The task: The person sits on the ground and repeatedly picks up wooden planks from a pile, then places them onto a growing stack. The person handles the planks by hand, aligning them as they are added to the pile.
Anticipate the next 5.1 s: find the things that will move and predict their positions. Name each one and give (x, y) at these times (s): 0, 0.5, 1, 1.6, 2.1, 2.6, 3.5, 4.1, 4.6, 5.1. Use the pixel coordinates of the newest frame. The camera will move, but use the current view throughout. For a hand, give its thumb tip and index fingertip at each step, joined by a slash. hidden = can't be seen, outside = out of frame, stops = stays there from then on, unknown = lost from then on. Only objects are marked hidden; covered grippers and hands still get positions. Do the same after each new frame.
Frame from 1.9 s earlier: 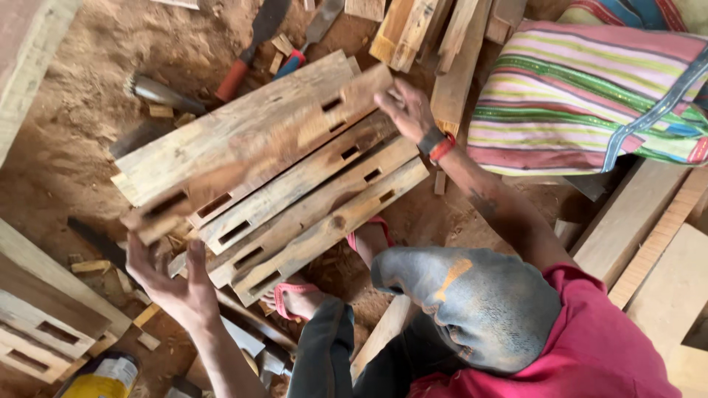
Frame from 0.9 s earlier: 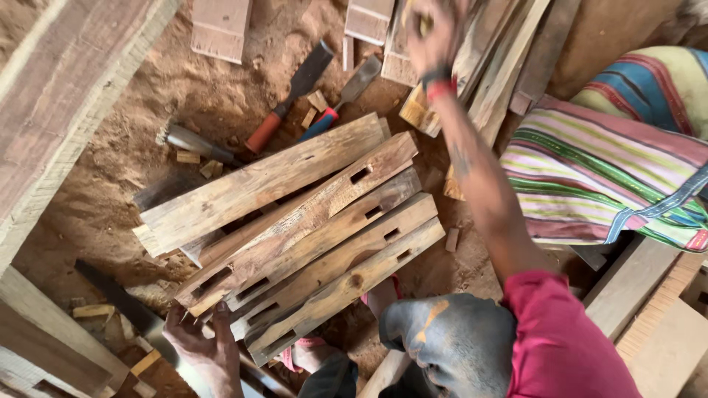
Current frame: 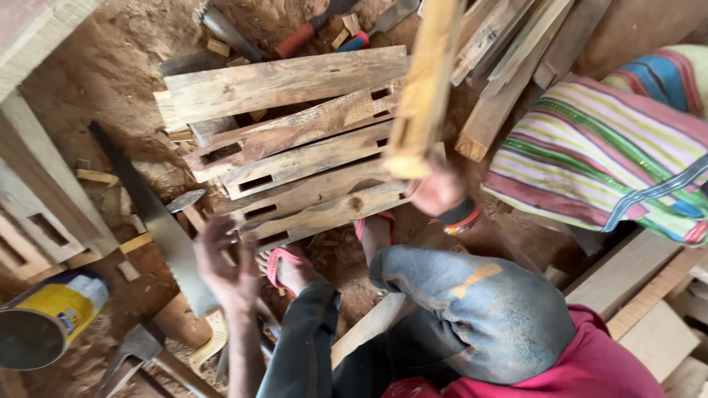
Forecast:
reddish-brown mottled mortised plank: (297, 129) (297, 129) (297, 129) (297, 129) (308, 119) (323, 114) (184, 125) (72, 135) (68, 148) (64, 159)
golden-yellow mortised plank: (426, 83) (361, 114) (365, 163) (332, 146) (332, 143) (340, 138) (193, 189) (120, 131) (88, 90) (103, 127)
left hand: (252, 232)/(223, 215) (324, 222)/(293, 192) (283, 234)/(274, 213) (208, 176)/(173, 158) (217, 176)/(191, 151) (292, 165)/(271, 116) (245, 272)/(184, 248) (142, 124)/(54, 116) (126, 108)/(18, 87) (255, 236)/(217, 218)
right hand: (433, 162)/(403, 140) (336, 237)/(324, 199) (479, 103)/(490, 89) (439, 114)/(448, 98) (436, 111)/(448, 87) (437, 107)/(448, 85) (373, 143)/(376, 101) (363, 169)/(363, 138) (365, 170)/(362, 147) (440, 139)/(459, 123)

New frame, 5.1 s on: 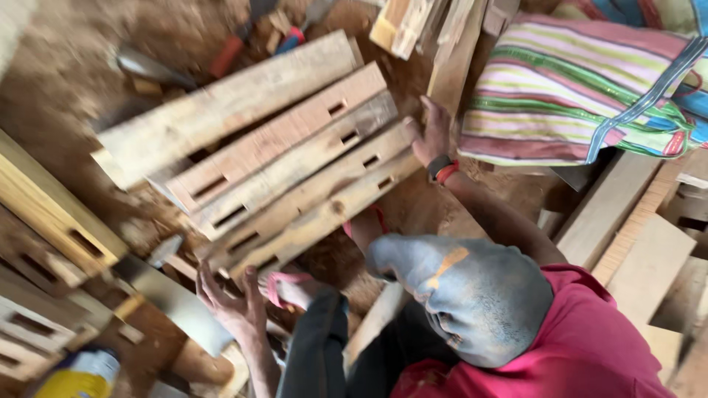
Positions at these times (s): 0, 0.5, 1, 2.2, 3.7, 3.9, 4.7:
pale mortised plank with a round knot: (330, 213) (326, 214) (323, 224) hidden (322, 208) (322, 209) (319, 199)
cream mortised plank: hidden hidden hidden hidden hidden outside (373, 59)
left hand: (246, 266)/(203, 258) (248, 270)/(217, 262) (239, 286)/(207, 280) unknown
right hand: (405, 116)/(419, 94) (400, 140)/(401, 135) (408, 146)/(411, 136) outside unknown

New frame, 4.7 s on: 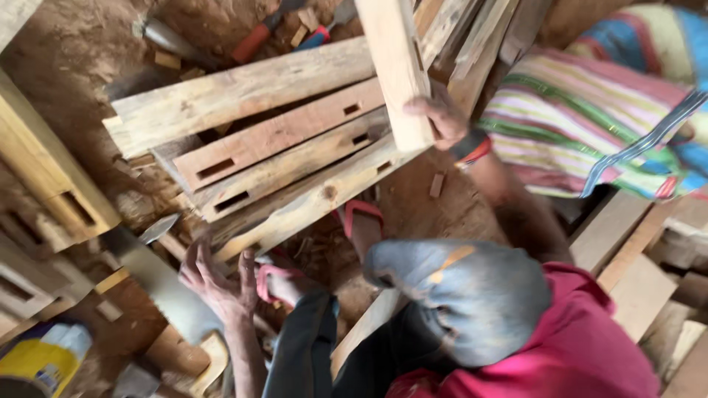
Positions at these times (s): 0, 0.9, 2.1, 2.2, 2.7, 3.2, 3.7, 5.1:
pale mortised plank with a round knot: (323, 196) (323, 196) (334, 205) (330, 207) (241, 201) (130, 229) (289, 204) (309, 179)
cream mortised plank: (395, 66) (284, 175) (310, 182) (309, 182) (200, 208) (81, 238) (255, 183) (279, 163)
left hand: (245, 253)/(201, 238) (180, 237)/(151, 203) (274, 242)/(277, 196) (274, 252)/(275, 204) (280, 311)/(218, 279) (211, 301)/(130, 300) (261, 290)/(237, 240) (254, 243)/(254, 194)
right hand: (408, 105)/(401, 82) (415, 136)/(366, 104) (386, 178)/(341, 162) (380, 181)/(332, 166) (315, 155)/(257, 135) (377, 149)/(353, 111) (354, 96)/(349, 63) (386, 84)/(383, 66)

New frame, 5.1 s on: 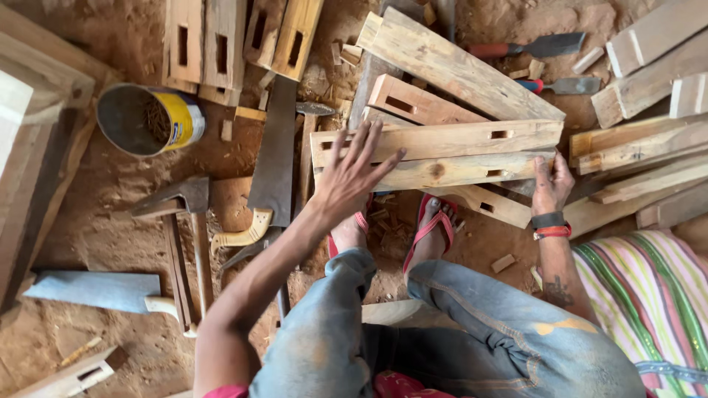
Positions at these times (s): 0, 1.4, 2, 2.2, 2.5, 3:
pale mortised plank with a round knot: (434, 171) (289, 47) outside outside (314, 2) (314, 2)
cream mortised plank: (434, 140) (258, 26) outside outside (294, 8) (294, 8)
grey-streaked mortised plank with a dark side: (382, 117) (382, 117) (382, 117) (382, 117) (382, 117) (443, 154)
left hand: (355, 178)/(401, 145) (278, 137)/(236, 79) (315, 10)/outside (314, 12)/outside (342, 135)/(331, 104) (358, 151)/(342, 111)
right hand: (539, 158)/(546, 146) (545, 178)/(557, 162) (541, 183)/(570, 172) (541, 179)/(548, 175) (534, 184)/(530, 182) (532, 171)/(546, 163)

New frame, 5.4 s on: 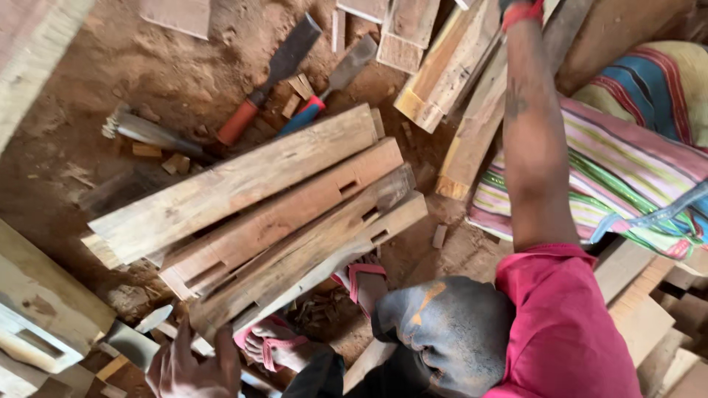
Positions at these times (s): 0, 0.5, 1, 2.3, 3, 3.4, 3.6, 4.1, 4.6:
grey-streaked mortised plank with a dark side: (304, 252) (313, 259) (343, 275) (345, 280) (335, 305) (346, 286) stops
pinkish-grey mortised plank: hidden (488, 62) (497, 89) (256, 225) (298, 272) (329, 265) (333, 261) (329, 271) (330, 268)
left hand: (222, 324)/(183, 320) (259, 341)/(217, 306) (305, 355)/(302, 365) (273, 351)/(253, 337) (263, 361)/(186, 367) (288, 353)/(227, 354) (289, 351)/(227, 352) (288, 345)/(235, 347) (289, 344)/(233, 349)

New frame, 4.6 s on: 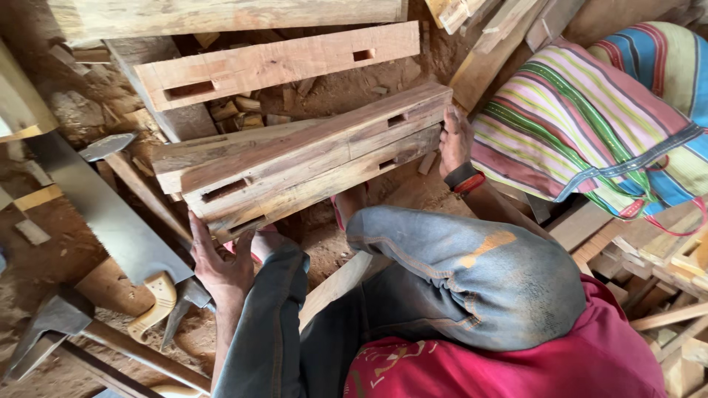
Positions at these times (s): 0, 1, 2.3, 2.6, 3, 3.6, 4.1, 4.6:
pinkish-grey mortised plank: (319, 151) (320, 145) outside stops
light tan mortised plank: hidden hidden hidden outside outside (290, 8) (143, 213) (110, 73)
left hand: (253, 233)/(191, 216) (233, 220)/(185, 207) (170, 152)/(119, 117) (163, 154)/(112, 123) (183, 187)/(145, 169) (248, 221)/(211, 182) (203, 239)/(189, 196) (277, 255)/(216, 157)
right hand: (450, 107)/(445, 107) (425, 116)/(436, 104) unknown

